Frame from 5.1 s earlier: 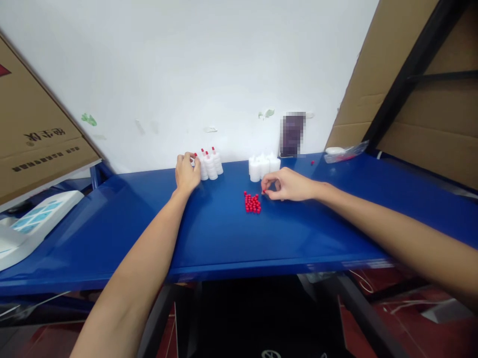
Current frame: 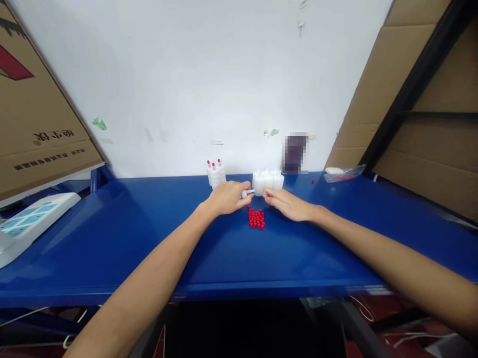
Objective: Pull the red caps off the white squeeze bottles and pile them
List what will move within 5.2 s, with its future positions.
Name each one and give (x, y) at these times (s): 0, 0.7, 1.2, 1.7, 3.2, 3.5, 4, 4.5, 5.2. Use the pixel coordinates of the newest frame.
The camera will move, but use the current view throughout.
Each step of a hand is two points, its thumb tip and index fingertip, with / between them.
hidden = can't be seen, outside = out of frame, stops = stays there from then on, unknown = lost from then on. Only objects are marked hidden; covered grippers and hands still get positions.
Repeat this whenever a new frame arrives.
small white squeeze bottle: (246, 193) (249, 194) (243, 193) (243, 194) (245, 196) (245, 195) (259, 189) (260, 196) (260, 196)
small white squeeze bottle: hidden hidden hidden hidden hidden hidden hidden (237, 190) (254, 198)
left hand: (251, 197)/(246, 196) (261, 205)/(251, 195) (250, 196)/(245, 191) (250, 199)/(246, 194) (251, 205)/(249, 196) (253, 201)/(250, 194) (249, 193)/(252, 192) (246, 188)/(245, 189) (258, 199)/(257, 199)
right hand: (265, 199)/(269, 204) (261, 205)/(265, 208) (264, 208)/(263, 210) (266, 214)/(264, 213) (268, 213)/(257, 209) (259, 199)/(256, 201) (264, 189)/(270, 198) (266, 198)/(269, 203) (261, 194)/(268, 202)

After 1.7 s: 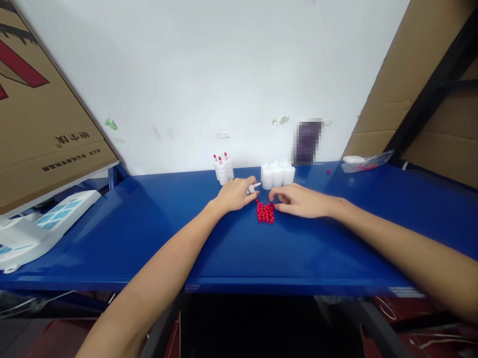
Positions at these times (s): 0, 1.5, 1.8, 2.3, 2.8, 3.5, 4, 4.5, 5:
small white squeeze bottle: (252, 188) (253, 189) (254, 189) (269, 182) (269, 190) stops
small white squeeze bottle: hidden hidden hidden hidden (245, 184) (263, 192) (256, 190) (251, 189) (250, 188)
small red cap: hidden hidden hidden (259, 184) (253, 178) hidden hidden hidden (274, 203)
left hand: (258, 193)/(255, 187) (260, 198)/(258, 190) (262, 195)/(258, 188) (258, 187)/(261, 185) (254, 181)/(254, 183) (267, 193)/(266, 192) (257, 185)/(262, 181) (256, 189)/(256, 191) (255, 190)/(255, 192)
right hand: (276, 208)/(273, 206) (278, 207)/(266, 203) (268, 193)/(265, 195) (273, 182)/(280, 191) (275, 191)/(279, 197) (269, 187)/(277, 195) (279, 179)/(288, 192) (277, 202)/(278, 203) (280, 203)/(277, 205)

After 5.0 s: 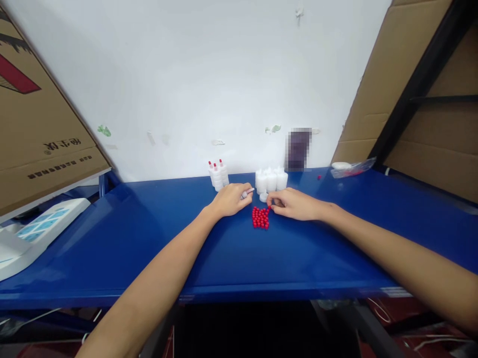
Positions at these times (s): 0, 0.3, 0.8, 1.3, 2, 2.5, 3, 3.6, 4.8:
small white squeeze bottle: (245, 194) (246, 194) (247, 194) (247, 194) (246, 194) (247, 193) (246, 191) (257, 190) (267, 193)
left hand: (250, 195)/(250, 198) (251, 195)/(250, 198) (251, 196)/(250, 198) (252, 196)/(250, 198) (252, 196)/(251, 197) (252, 196)/(251, 197) (253, 193)/(251, 195) (264, 194)/(262, 178) (247, 191)/(250, 188)
right hand: (275, 208)/(272, 210) (276, 212)/(271, 213) (272, 213)/(268, 213) (268, 210)/(264, 211) (271, 209)/(266, 212) (267, 209)/(265, 211) (265, 204)/(265, 208) (274, 193)/(259, 189) (274, 195)/(261, 189)

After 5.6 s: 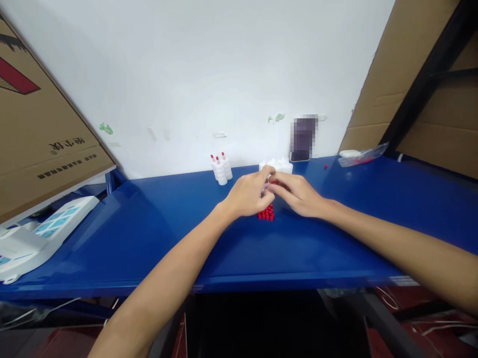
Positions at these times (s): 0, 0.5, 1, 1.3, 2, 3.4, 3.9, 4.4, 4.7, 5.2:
small white squeeze bottle: (264, 187) hidden hidden hidden (240, 179) hidden hidden (271, 181) (275, 177) (274, 178)
small red cap: (273, 183) hidden hidden hidden hidden (272, 203) hidden hidden hidden hidden
left hand: (266, 192)/(274, 178) (266, 195)/(277, 181) (266, 190)/(269, 186) (268, 190)/(265, 194) (238, 174)/(241, 184) (249, 179)/(249, 189) (264, 179)/(264, 189) (263, 175)/(266, 171) (247, 173)/(253, 185) (253, 178)/(251, 192)
right hand: (270, 187)/(268, 191) (268, 187)/(266, 197) (267, 185)/(275, 197) (269, 191)/(277, 199) (272, 192)/(286, 200) (278, 202)/(277, 205) (276, 196)/(262, 187) (277, 181)/(268, 180) (283, 175)/(277, 175) (280, 176)/(274, 176)

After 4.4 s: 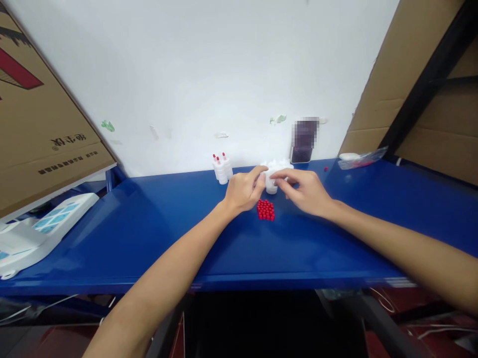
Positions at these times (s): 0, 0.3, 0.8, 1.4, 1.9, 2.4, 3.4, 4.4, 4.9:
small white squeeze bottle: hidden hidden hidden hidden hidden (263, 180) hidden (262, 189) (262, 191)
small red cap: hidden hidden (249, 182) hidden hidden (268, 187) hidden (274, 200) (274, 202)
left hand: (264, 175)/(267, 172) (248, 173)/(254, 186) (254, 178)/(251, 192) (256, 180)/(253, 193) (260, 177)/(263, 176) (263, 174)/(271, 172) (264, 184)/(265, 195) (257, 188)/(260, 194) (258, 190)/(261, 196)
right hand: (278, 181)/(270, 180) (284, 176)/(278, 176) (281, 177)/(275, 177) (280, 178)/(273, 177) (277, 185)/(272, 185) (267, 194)/(268, 195) (270, 191)/(282, 201) (274, 202)/(286, 207) (277, 204)/(285, 206)

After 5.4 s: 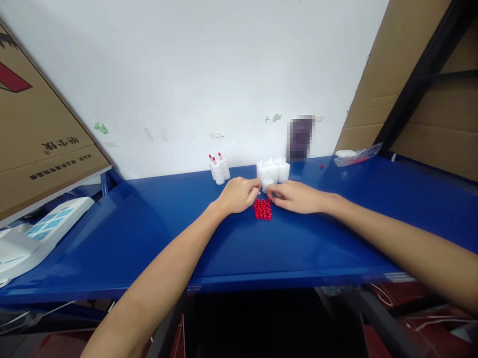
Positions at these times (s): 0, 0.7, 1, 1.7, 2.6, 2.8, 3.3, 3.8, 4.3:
small white squeeze bottle: (259, 191) (259, 191) (262, 182) (268, 179) (268, 182) (268, 182) hidden hidden hidden
small white squeeze bottle: hidden hidden hidden hidden (243, 175) (246, 174) (271, 178) (279, 184) hidden
small red cap: hidden hidden hidden (247, 175) (248, 172) (254, 170) (260, 176) hidden hidden
left hand: (255, 190)/(257, 196) (255, 189)/(257, 196) (259, 175)/(261, 174) (257, 171)/(253, 156) (255, 172)/(257, 174) (262, 170)/(264, 169) (274, 175)/(265, 177) (276, 187)/(268, 199) (276, 192)/(267, 208)
right hand: (274, 200)/(275, 202) (270, 199)/(273, 202) (270, 190)/(266, 191) (280, 181)/(261, 173) (279, 181)/(264, 174) (281, 176)/(267, 171) (266, 185)/(269, 172) (274, 191)/(273, 188) (278, 193)/(281, 193)

